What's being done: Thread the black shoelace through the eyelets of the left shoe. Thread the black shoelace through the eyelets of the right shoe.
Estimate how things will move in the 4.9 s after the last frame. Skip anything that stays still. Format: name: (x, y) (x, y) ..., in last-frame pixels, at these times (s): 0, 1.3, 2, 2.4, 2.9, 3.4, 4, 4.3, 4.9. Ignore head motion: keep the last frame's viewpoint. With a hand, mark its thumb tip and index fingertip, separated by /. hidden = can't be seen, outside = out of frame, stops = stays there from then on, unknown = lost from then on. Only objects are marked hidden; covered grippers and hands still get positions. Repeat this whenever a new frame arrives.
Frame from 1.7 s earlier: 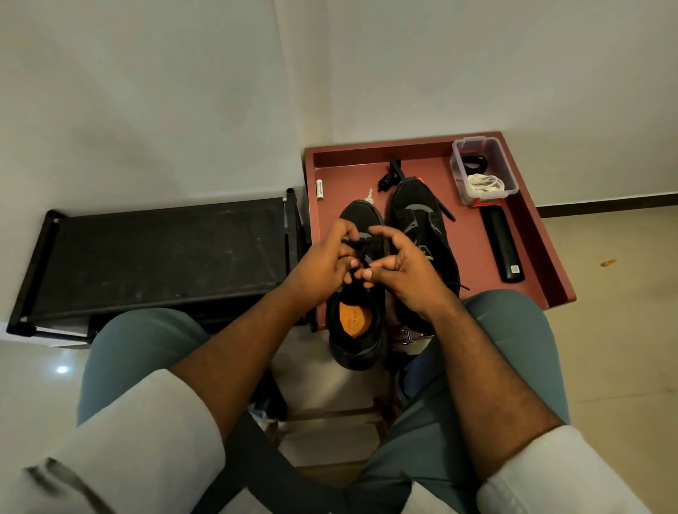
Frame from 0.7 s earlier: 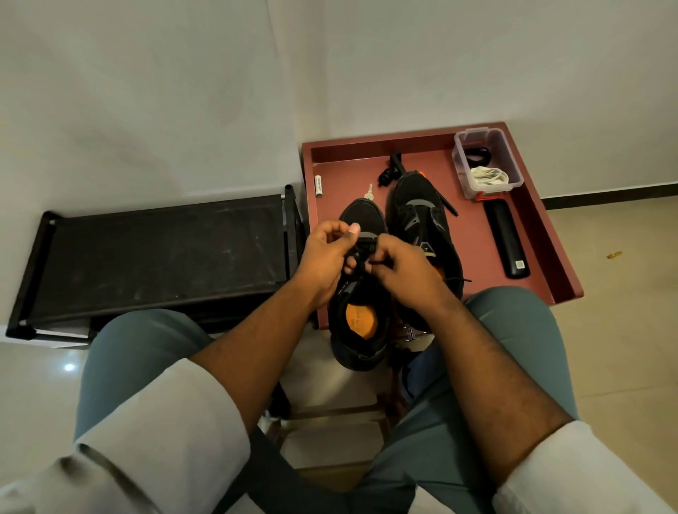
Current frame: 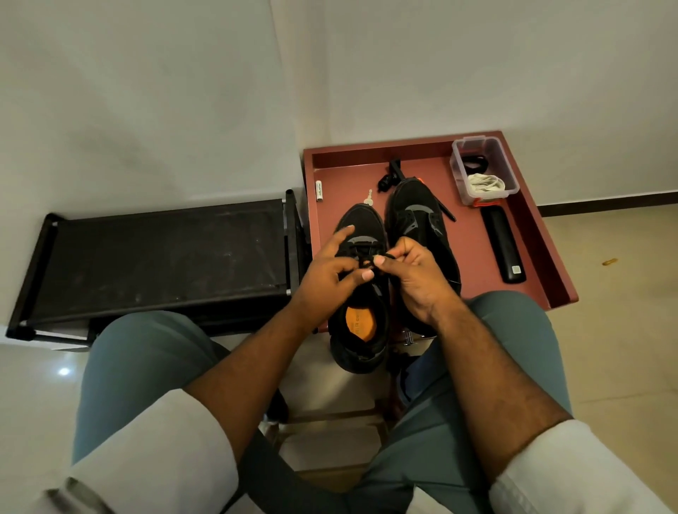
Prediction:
black sneaker with orange insole: (359, 290) (354, 280) (355, 275) stops
black shoelace: (475, 163) (475, 163) (475, 163) (475, 163) (469, 160) (473, 153) (387, 201) (333, 313) (463, 260)
left hand: (369, 274)/(363, 282) (342, 298)/(345, 270) (386, 285)/(393, 273) (429, 205)/(441, 170) (450, 191)/(457, 146) (453, 170)/(455, 138) (370, 211)/(383, 207) (233, 289)/(239, 288) (218, 307)/(198, 266)
right hand: (373, 261)/(387, 258) (380, 291)/(363, 278) (425, 296)/(420, 289) (489, 186)/(480, 178) (471, 157)/(469, 154) (476, 146)/(475, 144) (443, 200)/(439, 187) (455, 283)/(447, 281) (500, 239)/(482, 244)

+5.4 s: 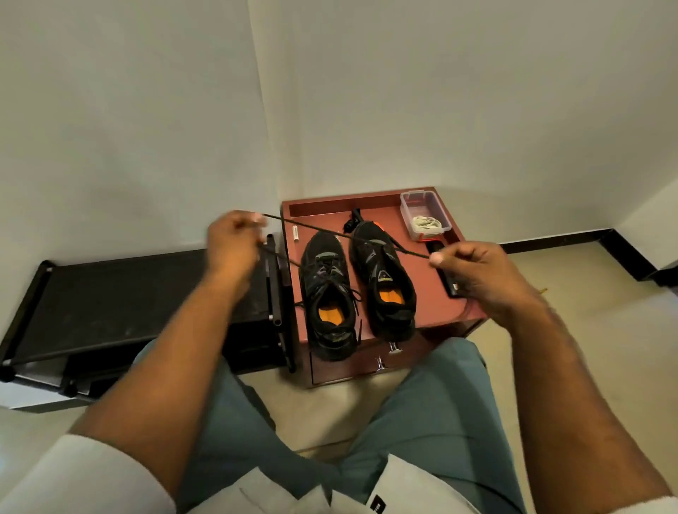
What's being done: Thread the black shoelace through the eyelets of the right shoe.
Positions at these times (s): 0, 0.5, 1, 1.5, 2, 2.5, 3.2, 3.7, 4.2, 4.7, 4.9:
black sneaker with orange insole: (382, 281) (382, 281) (382, 281) (382, 281) (382, 283) (382, 295) (386, 304) (385, 305) (383, 298) (378, 299) (378, 293)
black shoelace: (344, 235) (383, 254) (392, 238) (364, 218) (388, 232) (391, 241) (393, 250) (391, 252) (395, 273) (394, 292) (411, 282)
left hand: (254, 221)/(263, 220) (371, 257)/(378, 263) (388, 253)/(390, 218) (298, 185)/(301, 186) (377, 250)/(378, 249) (375, 261)/(380, 257) (388, 267)/(387, 263) (389, 266)/(388, 266) (393, 291)/(392, 296) (400, 343)/(384, 324) (399, 332)/(384, 317)
right hand: (431, 257)/(430, 264) (395, 251)/(395, 254) (401, 237)/(399, 242) (434, 247)/(431, 251) (405, 224)/(407, 221) (394, 253)/(404, 242) (401, 260)/(410, 253) (394, 260)/(399, 255) (397, 286)/(396, 266) (388, 289)/(383, 287) (422, 284)/(408, 297)

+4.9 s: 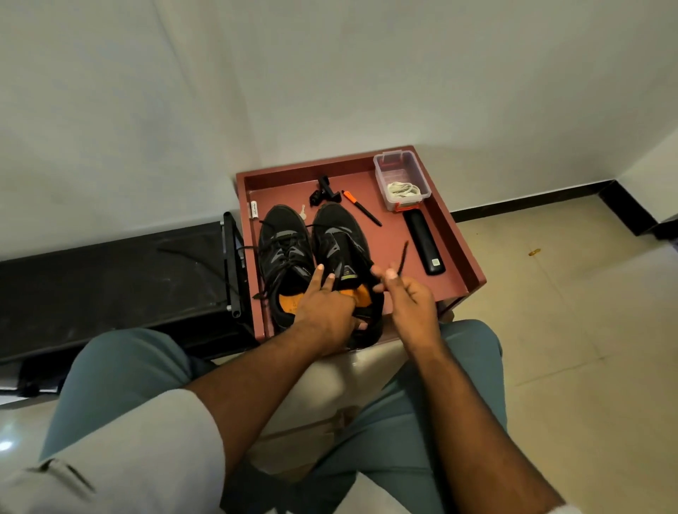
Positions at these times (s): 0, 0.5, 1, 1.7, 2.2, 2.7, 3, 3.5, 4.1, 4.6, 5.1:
black sneaker with orange insole: (346, 274) (345, 273) (345, 271) (345, 261) (344, 263) (344, 263) (344, 263) (346, 261) (345, 264) (346, 263) (344, 252)
black shoelace: (373, 269) (380, 293) (367, 271) (394, 308) (343, 254) (338, 245) (339, 218) (375, 260) (378, 289) (371, 282) (378, 314)
left hand: (365, 323)/(350, 305) (365, 315)/(347, 304) (363, 320)/(348, 299) (365, 311)/(348, 299) (322, 242)/(328, 239) (308, 219)/(301, 214) (336, 155)/(329, 158) (354, 281)/(362, 218) (343, 247)/(356, 224) (350, 273)/(369, 241) (336, 241)/(353, 219)
right hand: (385, 271)/(369, 287) (418, 255)/(431, 297) (364, 282)/(376, 279) (375, 276)/(378, 297) (361, 269)/(361, 271) (352, 260)/(343, 271) (354, 258)/(362, 273) (383, 249)/(383, 258) (399, 272)/(417, 290) (361, 280)/(373, 281) (368, 318)/(379, 324)

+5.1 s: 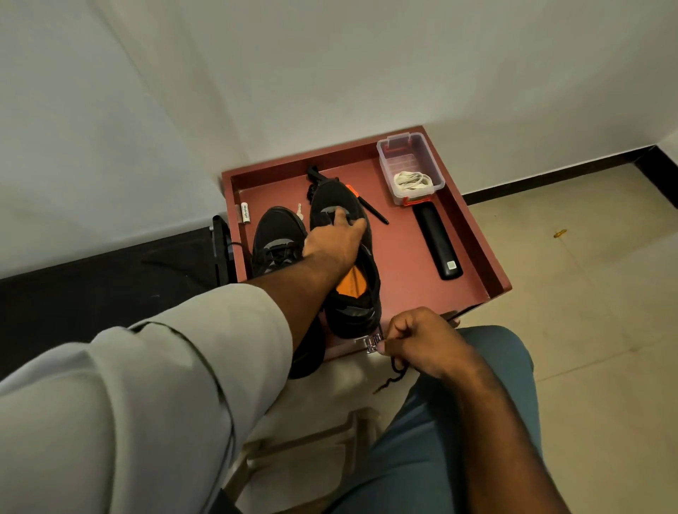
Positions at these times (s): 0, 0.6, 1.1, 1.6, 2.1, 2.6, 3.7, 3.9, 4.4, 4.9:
black shoelace: (387, 341) (380, 322) (355, 292) (311, 252) (311, 232) (323, 226) (316, 218) (317, 218) (323, 215) (322, 220)
left hand: (336, 250)/(354, 222) (365, 290)/(377, 251) (378, 264)/(383, 234) (249, 199)/(266, 194) (262, 218)/(267, 218) (318, 233)/(319, 228) (308, 217)/(311, 222) (311, 216)/(314, 218) (323, 219)/(314, 221) (328, 241)/(314, 240)
right hand: (375, 346)/(387, 353) (377, 325)/(384, 313) (358, 294)/(353, 289) (368, 280)/(357, 289) (350, 246)/(345, 246) (329, 225)/(324, 217) (331, 231)/(326, 209) (330, 231)/(328, 212) (334, 218)/(327, 213) (335, 222)/(330, 228)

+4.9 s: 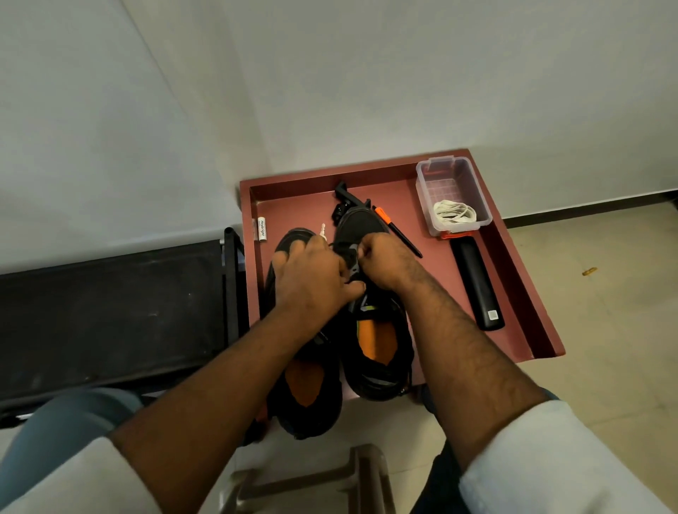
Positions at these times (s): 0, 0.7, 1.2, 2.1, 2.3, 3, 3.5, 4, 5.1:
black sneaker with orange insole: (371, 303) (374, 317) (374, 316) (372, 310) (372, 310) (373, 310) (373, 310) (374, 312) (370, 304)
black shoelace: (355, 254) (376, 338) (371, 387) (355, 406) (350, 378) (352, 390) (351, 382) (353, 345) (368, 306)
left hand: (362, 282)/(344, 277) (373, 324)/(383, 313) (363, 382)/(375, 384) (364, 336)/(349, 348) (351, 335)/(345, 338) (369, 357)/(355, 364) (361, 330)/(350, 333) (350, 322)/(345, 331) (375, 280)/(355, 238)
right hand: (368, 257)/(361, 263) (372, 405)/(377, 372) (369, 394)/(373, 369) (392, 382)/(380, 360) (389, 379)/(381, 359) (390, 383)/(382, 363) (387, 384)/(383, 364) (374, 386)/(382, 352) (364, 318)/(367, 321)

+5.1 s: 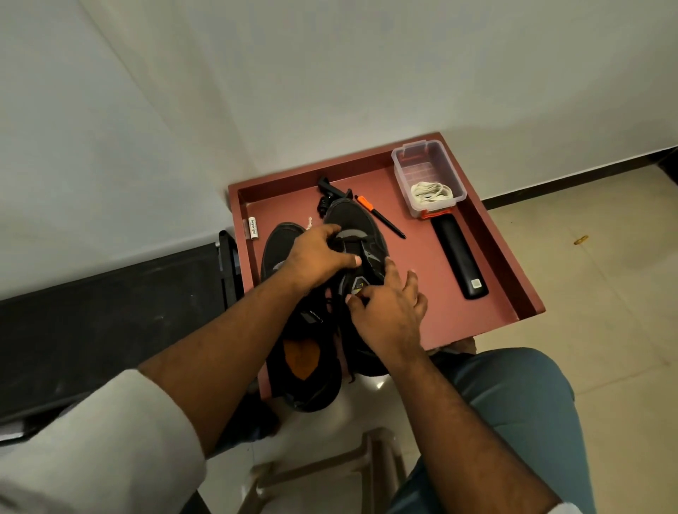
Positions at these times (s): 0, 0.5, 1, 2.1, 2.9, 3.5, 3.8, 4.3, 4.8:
black sneaker with orange insole: (358, 284) (362, 287) (365, 294) (365, 294) (365, 288) (369, 295) stops
black shoelace: (354, 284) (361, 279) (376, 272) (370, 277) (361, 249) (373, 254) (370, 257) (370, 257) (419, 252)
left hand: (358, 259)/(337, 224) (342, 261)/(341, 233) (335, 269)/(344, 259) (316, 284)/(320, 269) (354, 243)/(357, 243) (369, 254)/(373, 259) (367, 254)/(371, 259) (365, 250)/(364, 271) (371, 283)/(359, 254)
right hand: (351, 295)/(355, 299) (369, 308)/(370, 316) (415, 277)/(408, 279) (420, 271)/(415, 260) (356, 268)/(370, 248) (384, 253)/(373, 246) (377, 256)/(369, 250) (376, 256)/(372, 255) (494, 239)/(503, 233)

